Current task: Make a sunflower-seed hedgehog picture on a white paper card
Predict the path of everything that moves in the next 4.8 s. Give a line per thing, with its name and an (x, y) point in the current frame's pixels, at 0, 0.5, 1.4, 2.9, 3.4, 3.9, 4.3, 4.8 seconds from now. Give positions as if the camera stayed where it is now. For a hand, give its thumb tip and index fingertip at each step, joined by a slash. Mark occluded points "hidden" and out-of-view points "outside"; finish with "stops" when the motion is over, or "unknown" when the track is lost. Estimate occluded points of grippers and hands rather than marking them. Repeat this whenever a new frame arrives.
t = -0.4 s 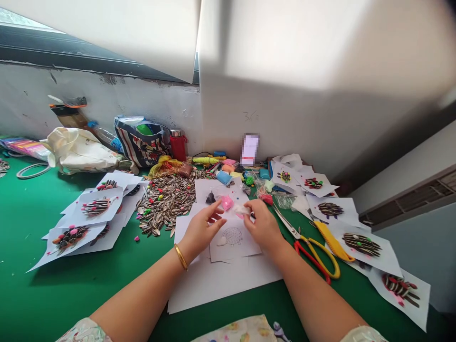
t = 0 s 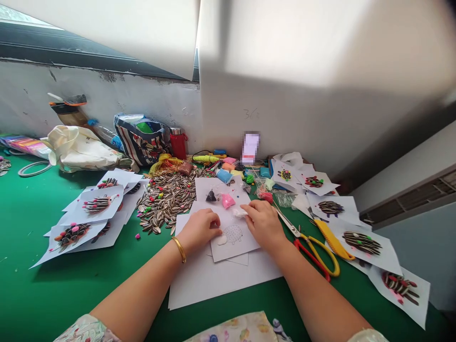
red clay in clear bag: (266, 197) (266, 197) (266, 197) (266, 197) (266, 197) (260, 192) (239, 217) (244, 220)
left hand: (221, 232)/(219, 228) (219, 230)/(219, 227) (220, 231)/(218, 227) (221, 226)/(223, 220) (221, 222)/(223, 220) (220, 220)/(223, 219) (227, 220)/(228, 217) (232, 227)/(232, 223)
right hand: (249, 214)/(242, 206) (232, 244)/(220, 242) (233, 244)/(220, 241) (250, 210)/(247, 201) (256, 206)/(254, 207) (267, 195)/(265, 195) (241, 218)/(239, 218) (240, 226)/(237, 224)

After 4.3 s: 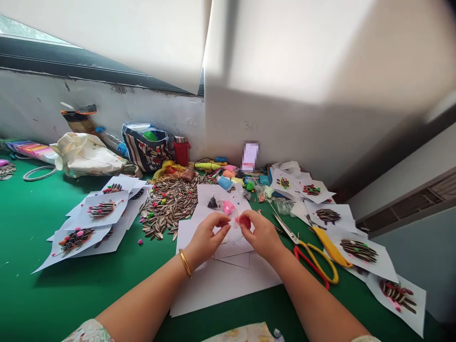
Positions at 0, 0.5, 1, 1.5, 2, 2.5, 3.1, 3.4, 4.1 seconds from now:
red clay in clear bag: (244, 221) (244, 228) (244, 231) (240, 234) (241, 234) (246, 231) (246, 231) stops
left hand: (229, 226)/(230, 223) (233, 233)/(234, 229) (231, 230)/(231, 232) (233, 234)/(232, 238) (232, 234)/(232, 236) (233, 228)/(232, 231) (235, 230)/(234, 233) (234, 234)/(234, 239) (233, 229)/(233, 231)
right hand: (243, 224)/(241, 224) (241, 232)/(239, 230) (239, 234)/(238, 234) (235, 235)/(231, 234) (239, 236)/(236, 239) (241, 234)/(235, 229) (239, 233)/(234, 230) (232, 238)/(233, 237) (239, 233)/(238, 238)

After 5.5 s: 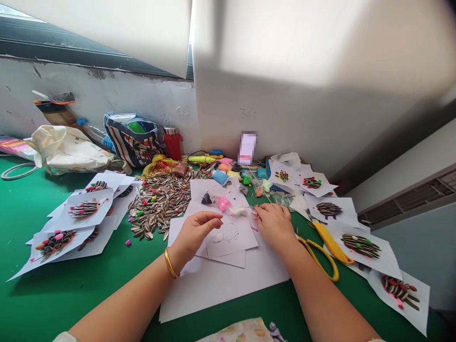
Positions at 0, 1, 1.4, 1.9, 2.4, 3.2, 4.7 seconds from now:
white card with hedgehog outline: (231, 236) (231, 236) (231, 236) (226, 237) (224, 237) (221, 233) (221, 233)
tiny red clay ball: (220, 219) (212, 209) (210, 209) (208, 209) hidden hidden hidden
left hand: (221, 220)/(222, 218) (206, 209)/(209, 205) (201, 202)/(204, 211) (207, 208)/(207, 205) (208, 208)/(205, 204) (206, 204)/(208, 203) (208, 233)/(210, 233)
right hand: (261, 216)/(254, 210) (245, 230)/(230, 222) (241, 234)/(227, 227) (239, 236)/(227, 229) (237, 242)/(223, 229) (229, 250)/(225, 223) unknown

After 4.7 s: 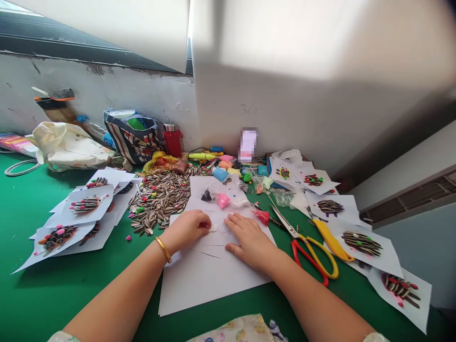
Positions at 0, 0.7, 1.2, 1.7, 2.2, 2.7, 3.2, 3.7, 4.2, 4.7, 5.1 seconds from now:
black clay in clear bag: (207, 196) (207, 196) (207, 196) (207, 196) (207, 196) (204, 190) (236, 221) (235, 226) (235, 227) (236, 226) (233, 230)
white card with hedgehog outline: (220, 230) (220, 230) (220, 230) (220, 230) (220, 233) (222, 236) (223, 246) stops
left hand: (207, 230)/(209, 230) (210, 224)/(211, 229) (203, 227)/(211, 230) (204, 227)/(212, 229) (206, 213)/(209, 208) (209, 208)/(213, 198) (222, 227)/(225, 224) (223, 229)/(227, 224) (222, 227)/(229, 225) (218, 224)/(223, 226) (224, 228)/(226, 229)

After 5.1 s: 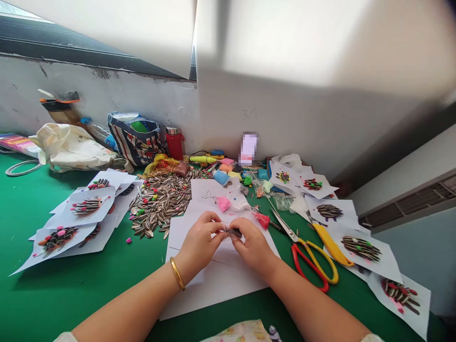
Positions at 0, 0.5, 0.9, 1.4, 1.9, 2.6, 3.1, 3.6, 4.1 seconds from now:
black clay in clear bag: (234, 233) (235, 234) (237, 234) (237, 236) (238, 237) (247, 217) (250, 218) (256, 216) (256, 216)
white card with hedgehog outline: (227, 250) (227, 250) (227, 250) (227, 250) (227, 250) (227, 250) (227, 250) (225, 240) (223, 241)
left hand: (225, 231)/(227, 232) (227, 233)/(228, 236) (226, 231)/(228, 234) (225, 233)/(228, 236) (225, 233)/(228, 237) (223, 221)/(218, 222) (224, 223)/(222, 221) (221, 219)/(220, 217) (220, 216)/(221, 217)
right hand: (234, 235)/(229, 232) (234, 237)/(230, 234) (235, 236)/(232, 234) (235, 239)/(232, 239) (236, 239)/(233, 240) (249, 219)/(244, 215) (255, 218)/(247, 209) (237, 236)/(232, 232) (235, 239)/(230, 234)

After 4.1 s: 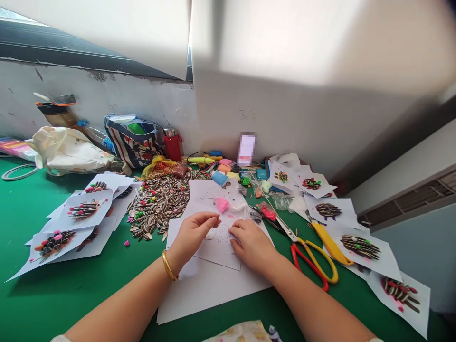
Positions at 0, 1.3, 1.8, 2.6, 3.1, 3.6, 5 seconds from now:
left hand: (218, 218)/(220, 219) (213, 214)/(214, 220) (208, 210)/(211, 216) (211, 214)/(211, 218) (211, 212)/(213, 217) (211, 224)/(214, 221) (211, 232)/(213, 233)

